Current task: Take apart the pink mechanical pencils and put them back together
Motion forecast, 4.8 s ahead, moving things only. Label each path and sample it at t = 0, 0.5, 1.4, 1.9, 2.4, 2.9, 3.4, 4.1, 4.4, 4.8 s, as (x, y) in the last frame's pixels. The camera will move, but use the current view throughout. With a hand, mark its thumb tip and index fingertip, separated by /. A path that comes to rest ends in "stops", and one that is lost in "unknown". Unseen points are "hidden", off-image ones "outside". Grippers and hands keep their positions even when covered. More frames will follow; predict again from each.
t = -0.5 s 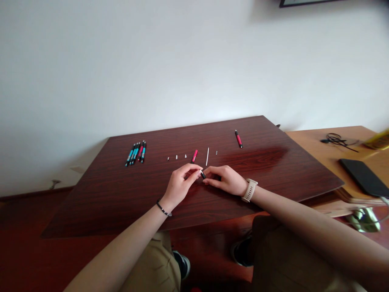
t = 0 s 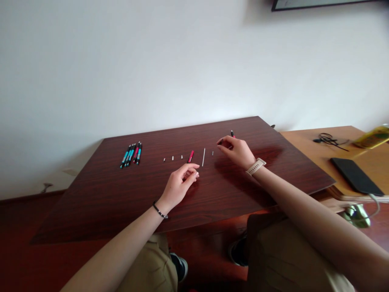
left hand: (197, 174)/(199, 168) (198, 175)/(200, 171) (202, 182)/(206, 183) (202, 183)/(205, 184) (201, 183)/(204, 185) (200, 181)/(204, 181) (184, 167)/(186, 158) (174, 169)/(176, 164) stops
right hand: (217, 147)/(218, 146) (222, 148)/(223, 147) (226, 148)/(225, 145) (213, 191)/(211, 189) (211, 190)/(209, 190) stops

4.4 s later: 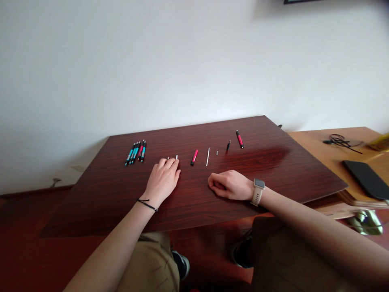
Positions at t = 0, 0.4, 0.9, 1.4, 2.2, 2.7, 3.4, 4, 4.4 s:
small white plastic pencil sleeve: (177, 157) (177, 157) (176, 157) (176, 157) (177, 157) (177, 156) (182, 161) (187, 165) (190, 166)
left hand: (179, 170)/(180, 162) (179, 171)/(180, 161) (181, 171)/(181, 163) (181, 171)/(180, 163) (181, 170)/(180, 162) (183, 167)/(180, 159) (177, 164)/(180, 163) (177, 165)/(181, 163) (186, 168)/(190, 166)

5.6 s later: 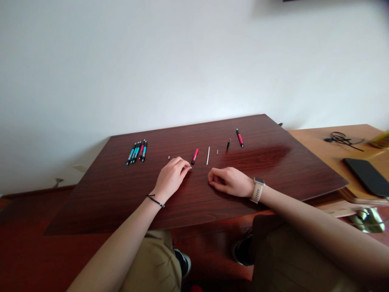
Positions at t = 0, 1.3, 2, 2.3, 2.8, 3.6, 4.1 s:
small white plastic pencil sleeve: (191, 167) (202, 170) (202, 171) (195, 166) (178, 156) (204, 165) (203, 166)
left hand: (190, 168)/(190, 170) (202, 172)/(201, 170) (203, 175)/(203, 172) (195, 167)/(196, 168) (179, 158)/(178, 155) (206, 168)/(204, 168) (205, 167)/(204, 172)
right hand: (212, 184)/(211, 183) (205, 171)/(205, 170) (205, 172)/(202, 170) (206, 171)/(204, 165) (205, 172)/(202, 169) (204, 173)/(202, 161) (203, 173)/(201, 165)

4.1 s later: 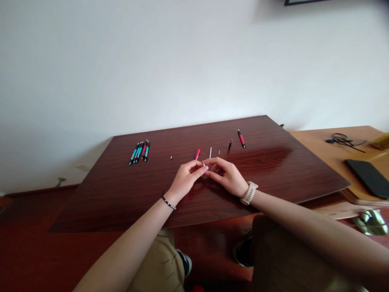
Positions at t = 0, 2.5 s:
black smartphone: (369, 178) (366, 170)
right hand: (205, 173)/(203, 165) (354, 171)/(383, 165)

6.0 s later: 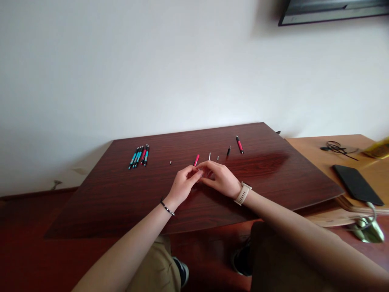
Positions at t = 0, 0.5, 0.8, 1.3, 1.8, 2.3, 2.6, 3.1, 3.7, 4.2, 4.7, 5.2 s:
pink pencil barrel: (196, 161) (196, 161) (194, 163) (197, 166) (205, 168) (205, 168) (205, 170) (196, 166) (200, 171) (205, 177) (204, 177) (204, 173)
small white plastic pencil part: hidden (210, 162) (215, 158) (218, 158) (212, 166) (211, 166) hidden hidden hidden hidden hidden hidden
small white plastic pencil sleeve: (210, 169) (212, 163) (216, 160) (220, 160) (213, 166) (213, 166) hidden hidden hidden hidden hidden hidden
left hand: (203, 172)/(200, 177) (201, 175)/(202, 167) (193, 173)/(195, 171) (191, 170)/(194, 169) (198, 172)/(200, 173) (197, 173)/(200, 173) (198, 175)/(202, 174) (197, 173)/(198, 167) (199, 176)/(201, 173) (204, 179)/(208, 178) (205, 182)/(209, 178) (203, 178)/(207, 175)
right hand: (200, 179)/(197, 170) (211, 168)/(209, 162) (216, 162)/(214, 159) (222, 159)/(220, 160) (214, 166)/(214, 166) (213, 166)/(211, 165) (213, 168)/(213, 166) (220, 167)/(218, 158) (222, 172)/(220, 158) (219, 168)/(217, 151) (211, 170)/(206, 157) (209, 180)/(204, 159)

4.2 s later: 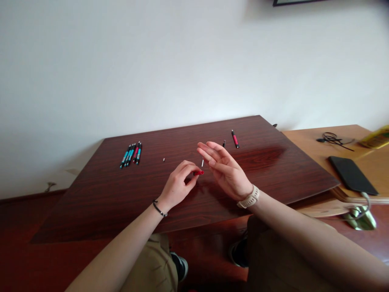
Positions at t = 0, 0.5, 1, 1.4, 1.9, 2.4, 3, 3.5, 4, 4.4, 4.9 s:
pink pencil barrel: (198, 173) (197, 174) (196, 169) (196, 177) (190, 167) (190, 166) (192, 166) (195, 168) (197, 167) (196, 162) (198, 160)
thin white lead tube: (202, 162) (202, 162) (202, 162) (202, 162) (202, 155) (203, 164) (208, 156) (205, 156) (205, 157) (210, 153) (211, 154)
left hand: (197, 175)/(201, 174) (198, 178)/(203, 174) (196, 174)/(199, 171) (193, 177)/(199, 175) (193, 172)/(194, 170) (193, 171)/(193, 169) (193, 172)/(196, 168) (195, 173)/(199, 168) (195, 173)/(198, 168) (191, 169)/(188, 159) (186, 166)/(190, 159)
right hand: (210, 163)/(209, 145) (202, 166)/(197, 152) (200, 176)/(195, 154) (209, 168)/(198, 159) (204, 170)/(200, 166) (216, 164)/(212, 162) (207, 162)/(207, 164) (200, 162)/(200, 162) (203, 153)/(194, 164) (209, 148)/(200, 156) (210, 148)/(203, 155)

